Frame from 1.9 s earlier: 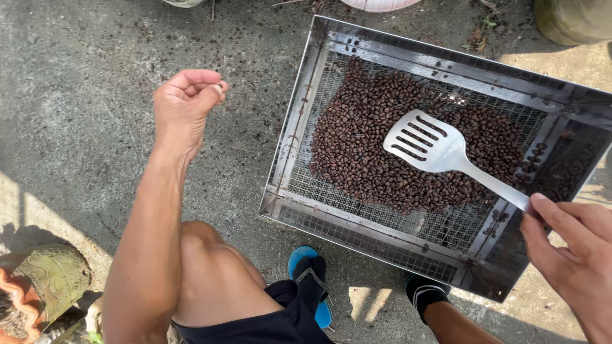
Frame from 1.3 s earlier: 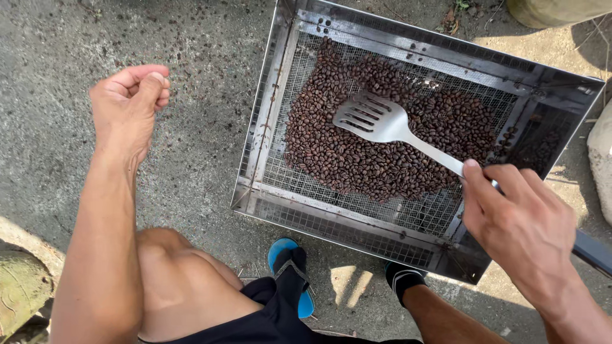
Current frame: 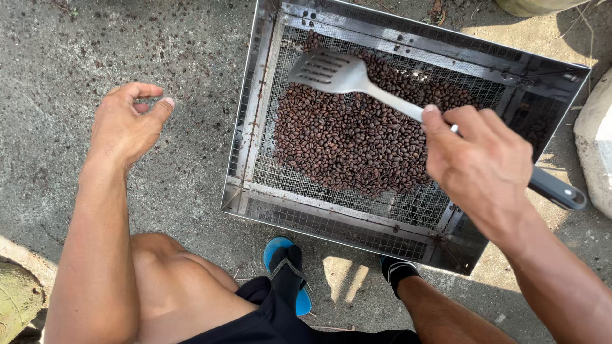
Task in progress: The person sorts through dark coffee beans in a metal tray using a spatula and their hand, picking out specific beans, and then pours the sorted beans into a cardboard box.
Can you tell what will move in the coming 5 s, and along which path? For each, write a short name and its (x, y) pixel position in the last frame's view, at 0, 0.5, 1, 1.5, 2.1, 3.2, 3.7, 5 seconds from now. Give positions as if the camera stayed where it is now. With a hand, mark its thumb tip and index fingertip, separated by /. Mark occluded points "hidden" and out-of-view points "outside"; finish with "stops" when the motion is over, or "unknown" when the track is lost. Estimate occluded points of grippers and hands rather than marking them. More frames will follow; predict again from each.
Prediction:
slotted metal spatula: (367, 87) (392, 164) (373, 112) (364, 148) (429, 161) (428, 158) (383, 131) (406, 129)
left hand: (172, 104)/(160, 93) (171, 85)/(163, 75) (199, 78)/(191, 66) (199, 77)/(197, 67) (307, 100)/(303, 100) (304, 102)/(297, 97) (308, 95)/(315, 91) (307, 108)/(301, 95)
right hand: (435, 128)/(431, 114) (468, 200)/(462, 183) (436, 152)/(435, 135) (439, 179)/(430, 162) (501, 207)/(503, 191) (496, 204)/(499, 187) (444, 163)/(442, 148) (464, 173)/(467, 158)

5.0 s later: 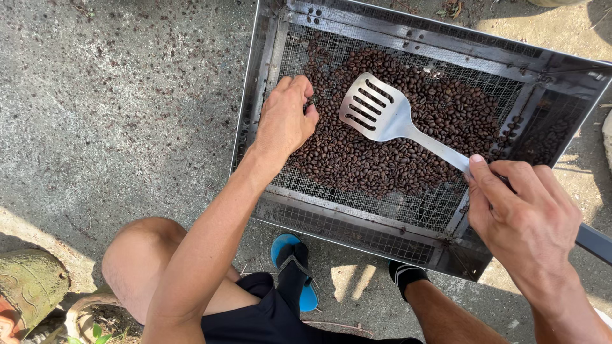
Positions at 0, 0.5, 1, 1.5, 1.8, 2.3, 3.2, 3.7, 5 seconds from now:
slotted metal spatula: (410, 130) (409, 131) (400, 122) (412, 127) (412, 125) (419, 129) (406, 127) (423, 126) (417, 135)
left hand: (310, 107)/(305, 95) (313, 101)/(310, 100) (265, 61)/(266, 44) (319, 101)/(314, 99) (313, 80)/(307, 79) (323, 93)/(322, 90) (318, 97)/(315, 91) (317, 96)/(312, 94) (300, 98)/(304, 89)
right hand: (471, 177)/(474, 161) (471, 176)/(474, 161) (462, 166)/(463, 154) (475, 174)/(476, 159) (476, 174)/(477, 156) (484, 179)/(487, 161) (473, 174)/(473, 159) (485, 177)/(490, 161) (482, 185)/(487, 169)

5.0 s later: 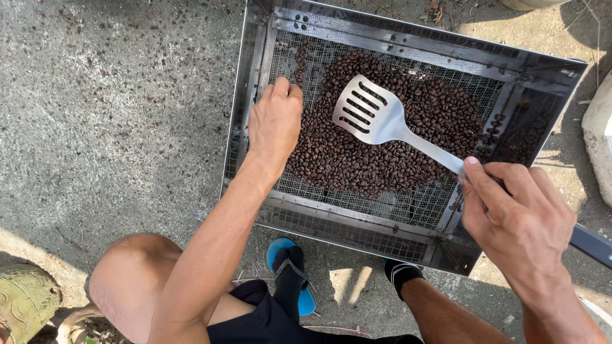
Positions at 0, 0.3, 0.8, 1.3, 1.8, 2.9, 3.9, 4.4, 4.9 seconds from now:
slotted metal spatula: (403, 133) (398, 135) (400, 135) (402, 134) (402, 132) (325, 162) (363, 175) (397, 171) (358, 163)
left hand: (289, 100)/(293, 91) (296, 101)/(295, 96) (304, 100)/(305, 100) (305, 102)/(310, 98) (307, 97)/(305, 89) (133, 84)/(132, 89) (141, 104)/(139, 97) (142, 106)/(131, 80) (267, 160)/(272, 149)
right hand: (466, 180)/(470, 164) (462, 178)/(464, 164) (464, 178)/(466, 163) (464, 179)/(468, 164) (463, 178)/(468, 162) (394, 184)/(386, 170) (447, 204)/(428, 187) (478, 205)/(469, 192) (434, 187)/(416, 173)

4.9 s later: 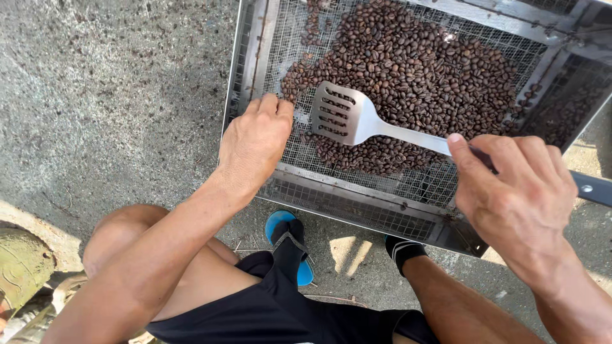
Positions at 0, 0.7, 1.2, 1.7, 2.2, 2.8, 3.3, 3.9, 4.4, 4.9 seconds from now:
slotted metal spatula: (381, 127) (432, 135) (362, 123) (407, 125) (418, 133) (428, 137) (393, 132) (397, 127) (457, 150) (454, 148)
left hand: (272, 124)/(277, 111) (280, 120)/(278, 111) (286, 102)/(295, 89) (287, 110)/(292, 100) (286, 110)/(285, 101) (291, 107)/(283, 108) (290, 113)/(283, 108) (295, 102)/(296, 97) (297, 96)/(289, 94) outside
right hand: (469, 155)/(450, 138) (524, 182)/(516, 166) (446, 154)/(432, 136) (485, 163)/(481, 151) (498, 174)/(496, 158) (515, 187)/(510, 171) (476, 168)/(466, 156) (475, 166)/(464, 150) (536, 207)/(541, 185) (534, 198)/(539, 181)

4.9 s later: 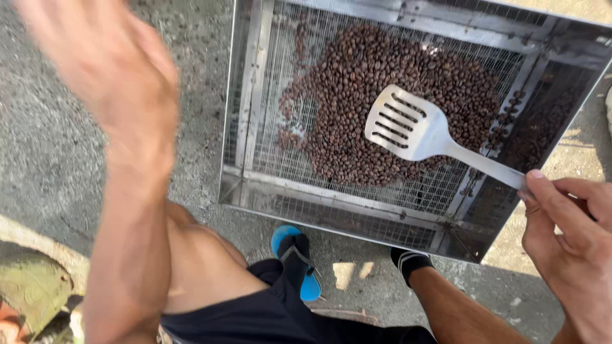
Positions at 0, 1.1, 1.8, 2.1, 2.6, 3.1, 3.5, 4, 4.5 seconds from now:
slotted metal spatula: (449, 147) (408, 137) (440, 151) (415, 164) (414, 159) (427, 157) (445, 156) (411, 160) (449, 161)
left hand: (149, 17)/outside (289, 52)/(287, 67) (193, 68)/(185, 36) (324, 133)/(327, 132) (299, 139)/(308, 123) (299, 139)/(304, 129) (321, 149)/(324, 130) (310, 142)/(314, 121) (310, 135)/(310, 135)
right hand: (532, 194)/(536, 176) (484, 172)/(479, 156) (526, 205)/(526, 183) (499, 204)/(494, 187) (499, 201)/(494, 183) (516, 207)/(509, 185) (529, 204)/(532, 187) (497, 202)/(493, 182) (533, 210)/(537, 195)

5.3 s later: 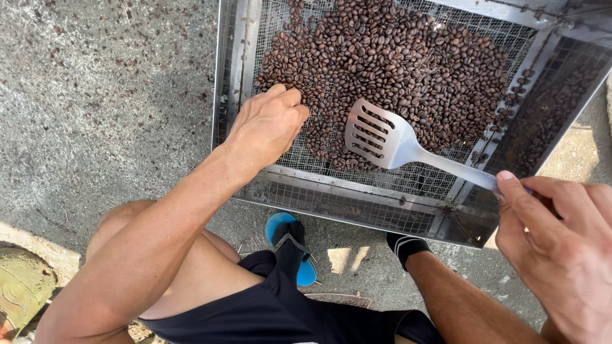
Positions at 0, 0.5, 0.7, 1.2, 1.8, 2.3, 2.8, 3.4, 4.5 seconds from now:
slotted metal spatula: (419, 154) (401, 156) (430, 148) (445, 145) (444, 144) (460, 143) (453, 146) (429, 100) (449, 94)
left hand: (290, 122)/(293, 123) (235, 45)/(237, 23) (311, 129)/(310, 125) (296, 101)/(297, 96) (314, 128)/(320, 122) (316, 126)/(317, 120) (315, 124)/(311, 117) outside/(138, 19) (115, 37)/(138, 20)
right hand: (506, 201)/(501, 179) (494, 194)/(481, 173) (522, 201)/(513, 179) (531, 194)/(535, 178) (530, 193)/(536, 179) (548, 193)/(551, 183) (538, 192)/(544, 175) (525, 164)/(531, 146) (528, 150)/(542, 134)

